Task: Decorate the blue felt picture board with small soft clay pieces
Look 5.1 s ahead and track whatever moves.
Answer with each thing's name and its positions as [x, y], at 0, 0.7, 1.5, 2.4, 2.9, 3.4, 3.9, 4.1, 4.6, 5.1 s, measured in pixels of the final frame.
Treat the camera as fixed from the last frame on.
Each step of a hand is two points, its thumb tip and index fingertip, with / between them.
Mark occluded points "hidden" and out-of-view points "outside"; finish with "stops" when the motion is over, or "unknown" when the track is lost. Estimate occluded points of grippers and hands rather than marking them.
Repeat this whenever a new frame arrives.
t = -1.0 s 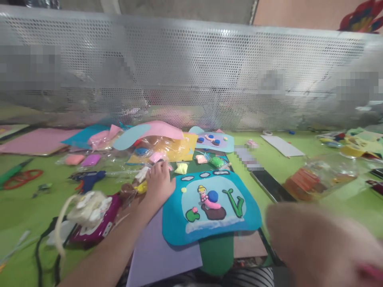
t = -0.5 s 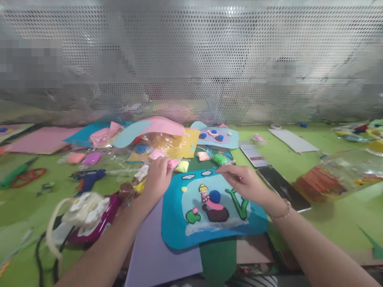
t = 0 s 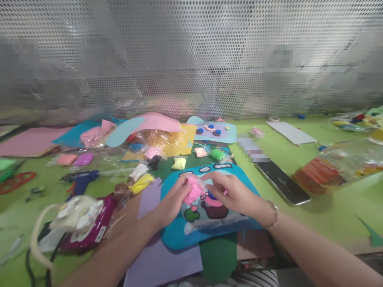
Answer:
bag of bright pink clay: [194, 190] [196, 196] [193, 195] [195, 201] [195, 200] [193, 199] [189, 208] [188, 213] [190, 215] [191, 199]
pink plastic sculpting tool: [226, 192] [222, 197] [219, 202] [214, 204] [220, 203] [224, 210] [219, 217] [220, 220] [220, 225] [214, 210]
left hand: [190, 183]/[197, 180] [197, 193]/[203, 191] [197, 193]/[201, 189] [202, 199]/[206, 198] [201, 198]/[204, 196] [199, 192]/[201, 195] [198, 190]/[197, 204] [199, 192]/[196, 207] [203, 195]/[195, 208] [195, 183]/[195, 191]
right hand: [208, 188]/[200, 181] [205, 196]/[203, 194] [207, 193]/[205, 194] [209, 200]/[202, 203] [210, 199]/[204, 203] [213, 201]/[202, 202] [208, 211]/[194, 201] [208, 214]/[194, 206] [208, 214]/[201, 213] [204, 200]/[206, 189]

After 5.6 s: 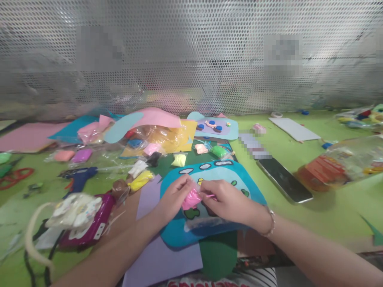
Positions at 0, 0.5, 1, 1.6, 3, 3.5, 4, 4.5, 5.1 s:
bag of bright pink clay: [191, 199] [192, 199] [192, 200] [193, 200] [193, 191] [195, 196] [193, 197] [194, 205] [195, 207]
pink plastic sculpting tool: [211, 196] hidden hidden [223, 191] [227, 181] [226, 186] hidden hidden [215, 191]
left hand: [195, 180]/[192, 191] [195, 181]/[191, 190] [197, 183]/[196, 187] [199, 184]/[197, 188] [192, 181]/[195, 182] [198, 184]/[197, 186] [195, 184]/[193, 187] [196, 185]/[196, 193] [196, 186]/[193, 197]
right hand: [204, 196]/[209, 202] [203, 188]/[211, 197] [205, 192]/[195, 182] [207, 189]/[199, 188] [206, 184]/[203, 180] [206, 185]/[209, 190] [203, 186]/[206, 185] [201, 191]/[209, 198] [200, 192]/[209, 200]

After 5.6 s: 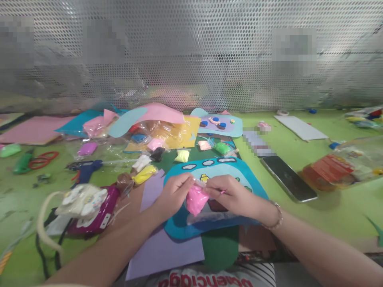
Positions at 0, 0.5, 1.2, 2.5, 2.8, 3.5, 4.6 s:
bag of bright pink clay: [196, 200] [202, 206] [220, 141] [218, 153] stops
bag of bright yellow clay: [145, 174] [145, 174] hidden [190, 190] [191, 197] [185, 184] [165, 159]
pink plastic sculpting tool: [222, 192] [219, 200] hidden hidden [217, 197] [221, 185] [231, 164]
left hand: [194, 177]/[190, 192] [196, 184]/[199, 193] [153, 172]/[155, 169] [200, 182]/[200, 180] [203, 190]/[203, 190] [193, 171]/[193, 174] [170, 161]/[167, 163]
right hand: [206, 190]/[221, 197] [205, 197]/[220, 202] [227, 138]/[229, 143] [209, 189]/[198, 191] [211, 203]/[204, 207] [215, 189]/[191, 178] [211, 171]/[208, 177]

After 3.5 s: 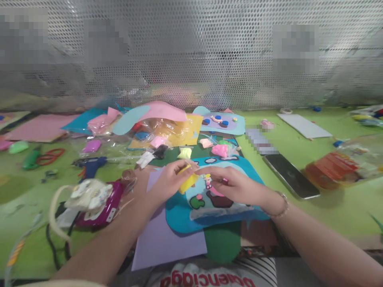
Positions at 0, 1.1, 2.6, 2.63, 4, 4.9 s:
bag of bright yellow clay: [188, 179] [168, 156] hidden hidden hidden hidden
pink plastic sculpting tool: [224, 181] [233, 161] [192, 176] [192, 176] hidden hidden
left hand: [196, 167]/[196, 170] [173, 158]/[169, 160] [173, 168]/[171, 165] [173, 168]/[171, 165] [173, 168]/[171, 164] [184, 171]/[177, 156]
right hand: [217, 185]/[194, 174] [213, 168]/[211, 173] [194, 174]/[186, 178] [194, 174]/[187, 178] [197, 179]/[187, 178] [198, 182]/[192, 179]

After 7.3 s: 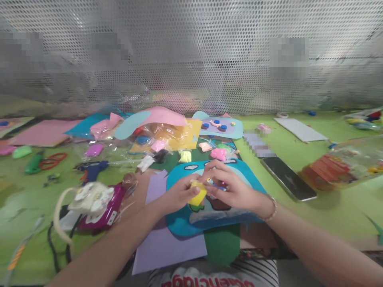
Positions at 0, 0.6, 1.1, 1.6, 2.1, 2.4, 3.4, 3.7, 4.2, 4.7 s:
bag of bright yellow clay: [197, 194] [197, 196] [195, 197] [198, 193] [196, 199] [195, 198] [211, 150] [214, 145] [208, 139] [208, 139]
bag of black clay: [160, 156] [160, 156] [160, 156] [160, 156] [160, 156] [160, 156] [164, 150] [169, 154] [176, 160] [171, 163]
pink plastic sculpting tool: [222, 189] [222, 188] [214, 192] [211, 179] [211, 192] [210, 195] [223, 217] [223, 217] [223, 217] hidden
blue felt picture board: [217, 197] [217, 197] [217, 197] [217, 197] [217, 197] [217, 197] [217, 197] [215, 179] [217, 183] [215, 198]
left hand: [201, 188]/[205, 188] [204, 186]/[205, 189] [204, 186]/[204, 192] [201, 180]/[205, 187] [202, 181]/[199, 189] [202, 181]/[198, 190] [165, 157]/[161, 149] unknown
right hand: [209, 187]/[201, 186] [211, 189]/[198, 188] [206, 195]/[199, 194] [204, 183]/[204, 181] [206, 191]/[211, 197] [204, 191]/[209, 197] [219, 145]/[220, 151] [222, 141]/[221, 149] [237, 149]/[236, 149] [241, 165]/[239, 164]

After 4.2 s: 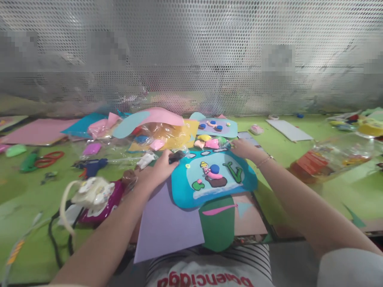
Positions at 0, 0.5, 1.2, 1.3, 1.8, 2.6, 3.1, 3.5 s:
bag of black clay: [175, 157] [171, 160] [180, 162] [180, 162] [190, 175] [175, 163] stops
pink plastic sculpting tool: [218, 210] hidden hidden hidden [211, 183] [210, 165] [196, 162] [195, 166]
blue felt picture board: [214, 177] [211, 191] stops
left hand: [179, 161]/[175, 156] [172, 165]/[168, 166] [188, 170]/[185, 160] [189, 169]/[185, 163] [201, 182]/[194, 178] [183, 171]/[175, 166] [184, 172]/[175, 167] [185, 174]/[175, 167]
right hand: [232, 147]/[231, 148] [236, 162]/[234, 162] [213, 157]/[205, 158] [213, 156]/[204, 158] [204, 176]/[196, 176] [205, 160]/[198, 160] [190, 167]/[188, 172] [190, 170]/[188, 174]

